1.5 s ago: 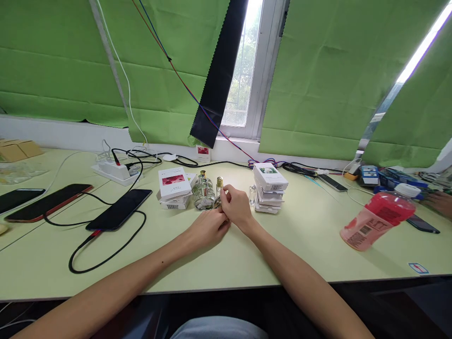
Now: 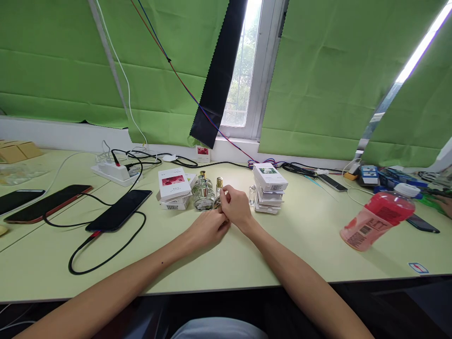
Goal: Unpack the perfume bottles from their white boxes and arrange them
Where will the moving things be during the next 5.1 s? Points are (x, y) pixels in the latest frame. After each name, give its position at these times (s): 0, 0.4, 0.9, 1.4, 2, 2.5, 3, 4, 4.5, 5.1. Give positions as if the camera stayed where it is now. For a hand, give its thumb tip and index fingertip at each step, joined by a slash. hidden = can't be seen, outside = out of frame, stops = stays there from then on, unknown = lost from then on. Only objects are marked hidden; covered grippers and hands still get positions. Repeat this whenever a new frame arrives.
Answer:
left hand: (228, 222)/(225, 229) (227, 223)/(225, 230) (228, 223)/(226, 230) (228, 224)/(226, 231) (228, 223)/(226, 231) (229, 222)/(226, 229) (226, 204)/(226, 206) (213, 200)/(217, 193) (215, 200)/(220, 194) (218, 201)/(218, 191)
right hand: (222, 192)/(219, 195) (221, 193)/(219, 195) (221, 193)/(218, 196) (221, 194)/(218, 196) (221, 194)/(218, 196) (221, 193)/(218, 195) (234, 182)/(231, 184) (216, 198)/(216, 202) (217, 199)/(215, 202) (222, 192)/(218, 193)

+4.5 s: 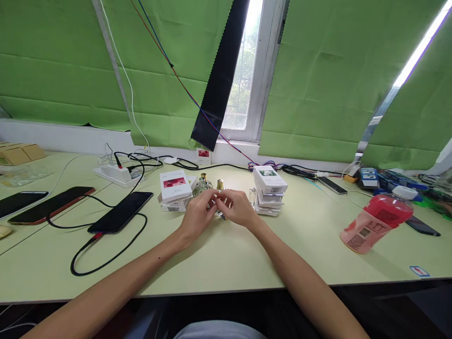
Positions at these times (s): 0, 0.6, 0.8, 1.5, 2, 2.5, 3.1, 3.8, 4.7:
left hand: (215, 202)/(221, 196) (219, 203)/(219, 193) (220, 204)/(220, 201) (219, 207)/(220, 206) (221, 206)/(221, 206) (221, 206)/(219, 209) stops
right hand: (218, 201)/(215, 204) (222, 194)/(219, 195) (226, 190)/(224, 193) (222, 194)/(223, 198) stops

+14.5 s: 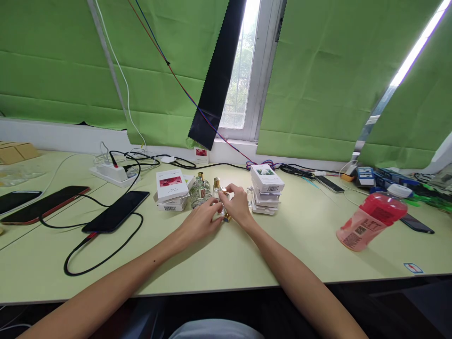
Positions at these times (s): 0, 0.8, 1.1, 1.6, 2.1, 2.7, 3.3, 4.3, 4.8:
left hand: (222, 216)/(222, 216) (223, 218)/(223, 217) (223, 219)/(224, 217) (223, 218)/(224, 216) (222, 217)/(223, 216) (223, 215)/(222, 216) (223, 212)/(220, 214) (223, 211)/(220, 218) (232, 222)/(226, 226)
right hand: (221, 193)/(223, 195) (221, 193)/(223, 195) (221, 193)/(222, 195) (221, 193)/(222, 194) (221, 192)/(222, 194) (221, 192)/(222, 194) (219, 194)/(222, 194) (218, 194)/(221, 192) (231, 181)/(228, 188)

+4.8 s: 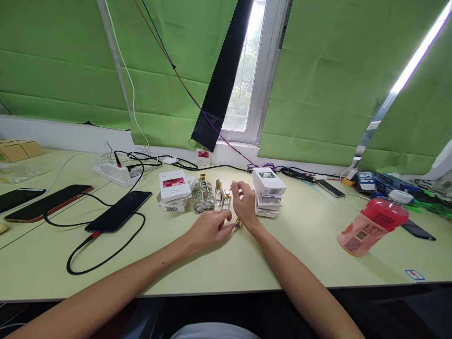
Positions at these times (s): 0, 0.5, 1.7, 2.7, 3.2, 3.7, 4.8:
small gold bottle cap: (238, 225) (232, 224) (230, 225) (218, 200) (219, 200) (235, 182) (229, 191)
left hand: (234, 224)/(227, 228) (235, 229)/(235, 228) (233, 229)/(229, 231) (222, 204)/(224, 197) (219, 202)/(223, 196) (221, 206)/(221, 208) (223, 215)/(225, 220)
right hand: (234, 183)/(230, 190) (240, 181)/(233, 190) (239, 182)/(234, 195) (222, 190)/(221, 199) (220, 190)/(220, 196) (234, 184)/(233, 179) (226, 195)/(225, 190)

